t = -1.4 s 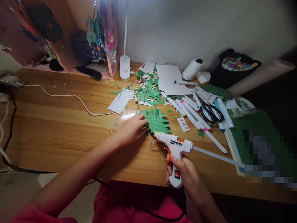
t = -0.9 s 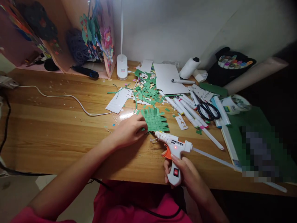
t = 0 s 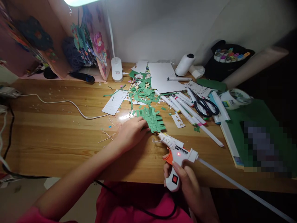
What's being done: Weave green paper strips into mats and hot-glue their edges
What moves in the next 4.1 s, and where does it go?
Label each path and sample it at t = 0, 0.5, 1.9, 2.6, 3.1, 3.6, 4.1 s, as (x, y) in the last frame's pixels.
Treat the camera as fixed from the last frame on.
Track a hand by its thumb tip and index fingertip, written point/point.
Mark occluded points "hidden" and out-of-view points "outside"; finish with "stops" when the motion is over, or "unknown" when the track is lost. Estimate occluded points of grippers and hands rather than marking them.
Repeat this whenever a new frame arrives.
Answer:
white and orange hot glue gun: (179, 157) (176, 152) (187, 158) (179, 157) (180, 153) (180, 153) (191, 161)
left hand: (149, 129)/(147, 130) (148, 127)/(147, 129) (151, 133)/(149, 131) (154, 126)/(152, 127) (155, 126)/(152, 127) (155, 130)/(154, 130) (153, 129)/(153, 129)
right hand: (171, 160)/(169, 175) (169, 154)/(168, 162) (174, 166)/(169, 167) (172, 160)/(167, 166) (172, 154)/(171, 167) (173, 155)/(170, 162) (181, 163)/(176, 168)

